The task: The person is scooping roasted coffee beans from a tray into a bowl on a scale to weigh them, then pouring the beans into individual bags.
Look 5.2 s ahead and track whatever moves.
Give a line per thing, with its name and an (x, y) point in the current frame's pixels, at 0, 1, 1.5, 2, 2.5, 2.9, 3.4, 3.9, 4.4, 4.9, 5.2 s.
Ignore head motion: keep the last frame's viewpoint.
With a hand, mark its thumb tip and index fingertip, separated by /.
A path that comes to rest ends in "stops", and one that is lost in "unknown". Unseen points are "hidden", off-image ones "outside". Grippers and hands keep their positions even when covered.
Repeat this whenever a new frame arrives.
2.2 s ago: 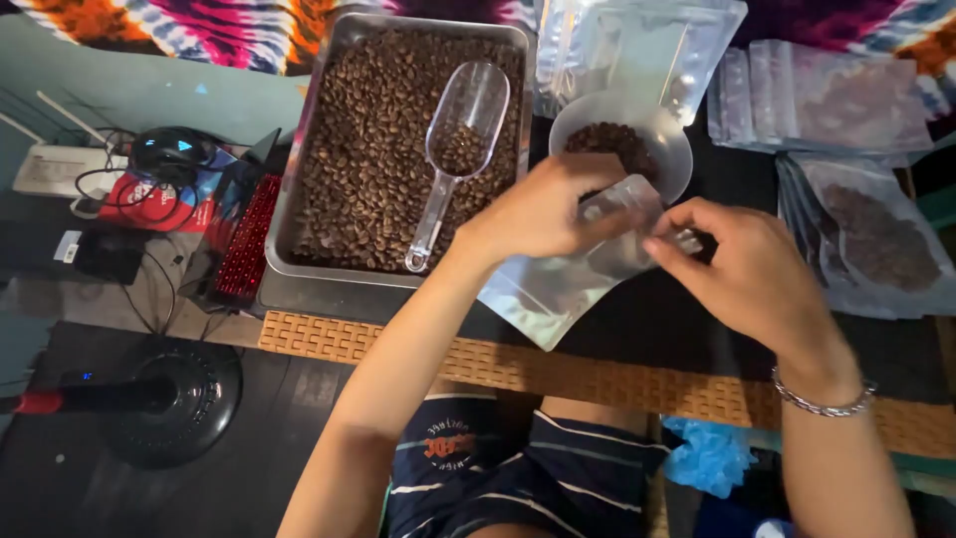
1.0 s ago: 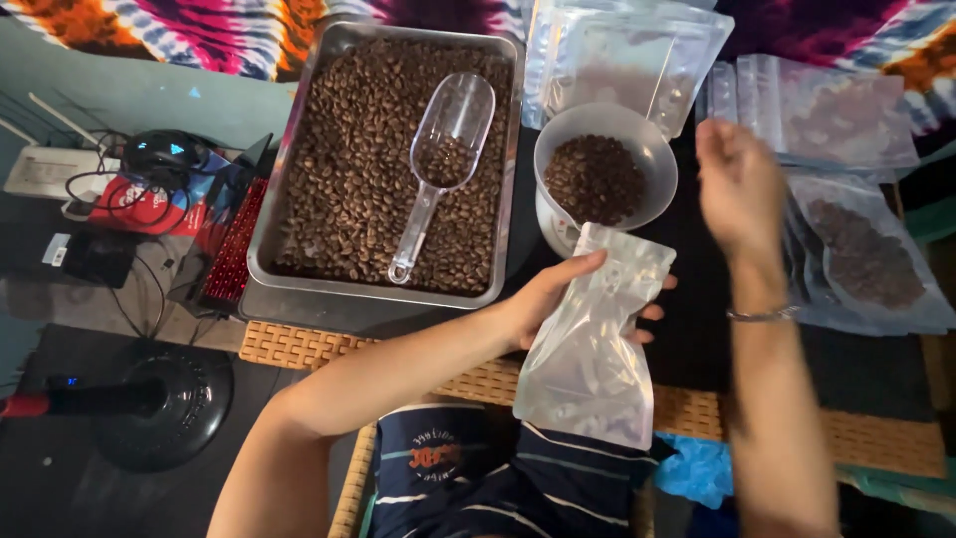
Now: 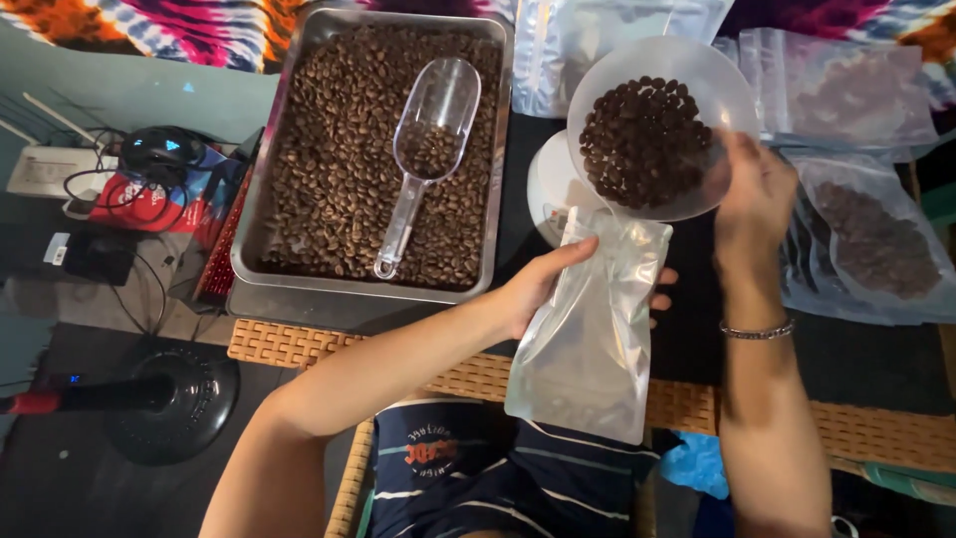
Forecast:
translucent plastic bowl: (662, 129) (674, 138) (677, 143) stops
left hand: (592, 243)/(662, 259) (600, 248)/(664, 261) (601, 250)/(662, 262) (599, 250)/(658, 259) (600, 248)/(660, 255) (600, 249)/(664, 259) (599, 250)/(645, 268) (600, 252)/(648, 264) (599, 252)/(637, 267) (599, 253)/(638, 264) (598, 253)/(646, 261)
right hand: (736, 131)/(709, 165) (762, 140)/(727, 127) (771, 144)/(735, 127) (775, 148)/(742, 125) (781, 152)/(751, 126) (781, 150)/(748, 128) (783, 151)/(750, 128) (781, 153)/(747, 130) (785, 160)/(755, 129) (784, 166)/(745, 168) (782, 166)/(759, 137)

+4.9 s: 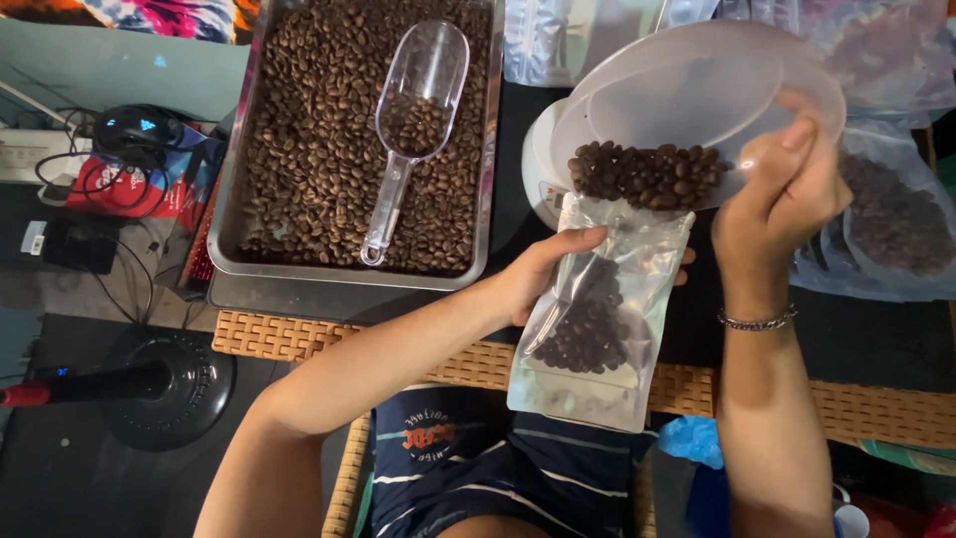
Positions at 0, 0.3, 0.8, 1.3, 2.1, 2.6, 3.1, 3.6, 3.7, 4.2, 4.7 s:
clear and silver zip pouch: (599, 312) (599, 312) (597, 311) (601, 313) (601, 314) (603, 310) (602, 305) (604, 303) (603, 305) (603, 301) (527, 196)
translucent plastic bowl: (696, 118) (694, 117) (707, 119) (707, 128) (692, 124) (697, 140) (708, 150) (639, 108) (616, 117) (585, 122) (584, 114)
left hand: (598, 234)/(639, 245) (597, 235)/(648, 242) (597, 235)/(636, 245) (598, 238)/(637, 240) (599, 241)/(636, 255) (599, 244)/(633, 244) (601, 252)/(639, 234) (593, 227)/(618, 244) (598, 217)/(619, 239) (576, 217)/(598, 218) (449, 128)/(507, 125)
right hand: (802, 136)/(757, 139) (800, 136)/(774, 104) (814, 139)/(780, 105) (824, 142)/(796, 104) (806, 146)/(779, 115) (810, 170)/(785, 134) (817, 186)/(799, 154) (715, 124)/(688, 112) (685, 134)/(668, 126) (669, 110)/(623, 143) (614, 233)/(595, 174)

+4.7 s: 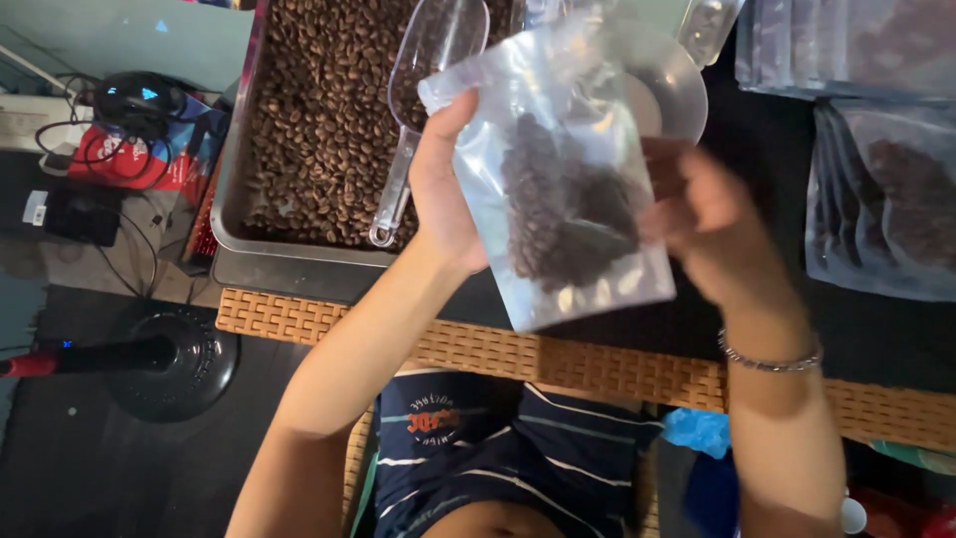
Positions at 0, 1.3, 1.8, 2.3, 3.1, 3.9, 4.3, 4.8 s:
clear and silver zip pouch: (553, 176) (618, 186) (604, 201) (610, 196) (633, 173) outside (953, 203) outside
left hand: (472, 99)/(535, 97) (616, 163)/(611, 155) (633, 170)/(613, 161) (605, 173)/(591, 176) (562, 120)/(518, 178) (925, 140)/(917, 159) (927, 145)/(880, 118) (901, 118)/(835, 105)
right hand: (644, 219)/(624, 156) (637, 149)/(657, 159) (615, 172)/(635, 165) (626, 164)/(648, 152) (744, 135)/(727, 164) outside outside outside

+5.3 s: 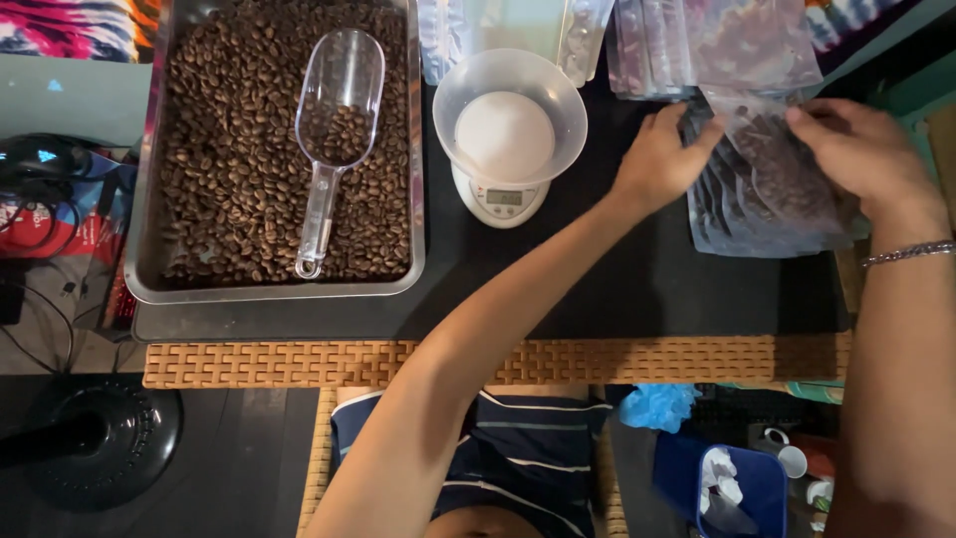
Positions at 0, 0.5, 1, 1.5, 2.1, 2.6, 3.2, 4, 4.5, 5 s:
clear and silver zip pouch: (786, 167) (754, 166) (776, 166) (799, 158) (860, 150) (856, 144) (696, 147) (662, 170) (651, 190) (657, 184)
left hand: (722, 117)/(683, 102) (744, 161)/(693, 131) (717, 107)/(701, 105) (743, 99)/(740, 93) (885, 97)/(865, 38) (908, 80)/(778, 109) (683, 53)/(669, 85) (643, 140)/(624, 79) (622, 162)/(589, 96) (638, 163)/(664, 91)
right hand: (788, 111)/(797, 117) (743, 134)/(758, 119) (780, 120)/(788, 127) (858, 108)/(847, 107) outside/(924, 205) outside (806, 205)/(848, 157) (794, 238)/(862, 198) (799, 231)/(839, 219) (816, 237)/(869, 211)

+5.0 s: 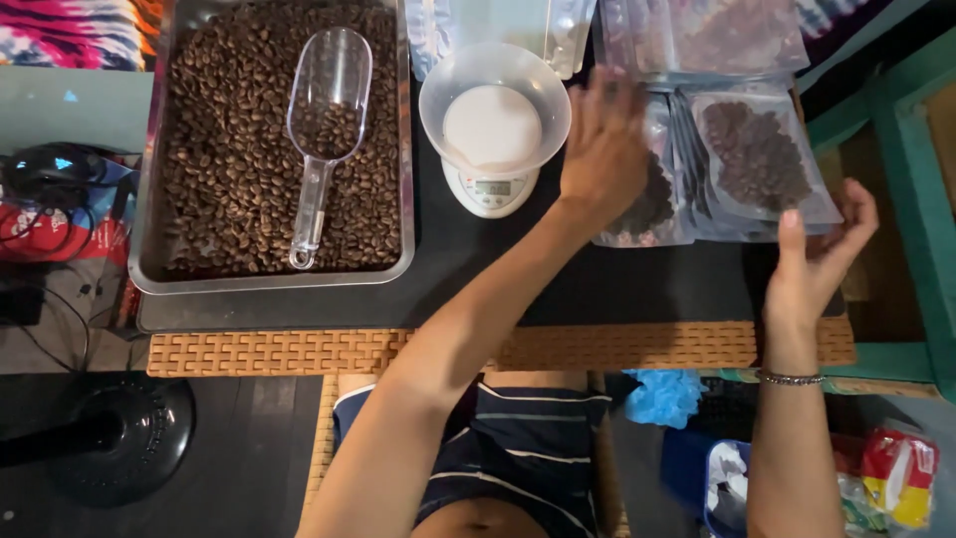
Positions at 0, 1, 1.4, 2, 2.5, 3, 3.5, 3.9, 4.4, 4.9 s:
clear and silver zip pouch: (642, 170) (634, 166) (620, 166) stops
clear plastic scoop: (324, 127) (324, 127) (324, 127) (324, 127) (320, 119) (324, 132) (367, 211) (328, 227) (324, 193) (363, 169)
left hand: (624, 150)/(646, 78) (678, 149)/(657, 114) (694, 205)/(695, 131) (338, 216)/(316, 199) (297, 204)/(276, 179) (160, 89)/(202, 66) (250, 108)/(262, 98) (258, 109)/(281, 95) (253, 95)/(273, 78) (258, 89)/(271, 119)
right hand: (796, 214)/(850, 187) (786, 216)/(840, 184) (764, 239)/(837, 202) (554, 237)/(563, 209) (355, 231)/(313, 185) (309, 146)/(303, 108) (388, 220)/(377, 183) (335, 286)/(301, 249) (309, 254)/(313, 203) (393, 244)/(403, 202)

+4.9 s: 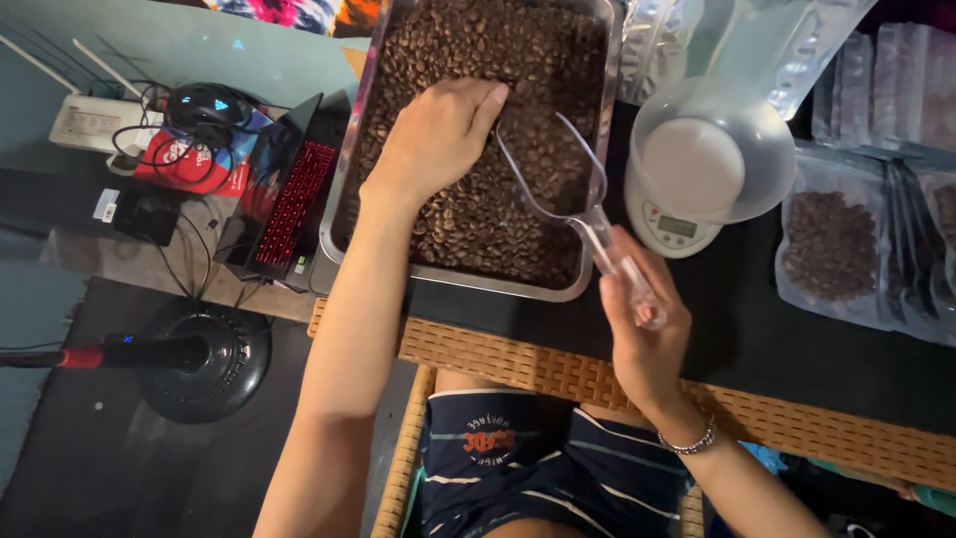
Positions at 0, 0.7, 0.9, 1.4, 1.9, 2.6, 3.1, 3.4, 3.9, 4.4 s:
clear plastic scoop: (568, 188) (605, 165) (619, 163) (749, 123) (837, 128) (848, 146) (854, 151) (856, 156) (858, 157) (872, 158)
left hand: (502, 93)/(491, 121) (509, 76)/(504, 145) (503, 73)/(522, 130) (529, 115)/(520, 100) (651, 60)/(662, 64) (697, 205)/(673, 112) (694, 226)/(673, 94) (693, 227)/(671, 96) (699, 228)/(672, 95) (703, 253)/(705, 153)
right hand: (610, 279)/(618, 235) (729, 238)/(711, 202) (777, 212)/(726, 196) (946, 160)/(900, 185) outside/(951, 189) outside outside outside outside outside

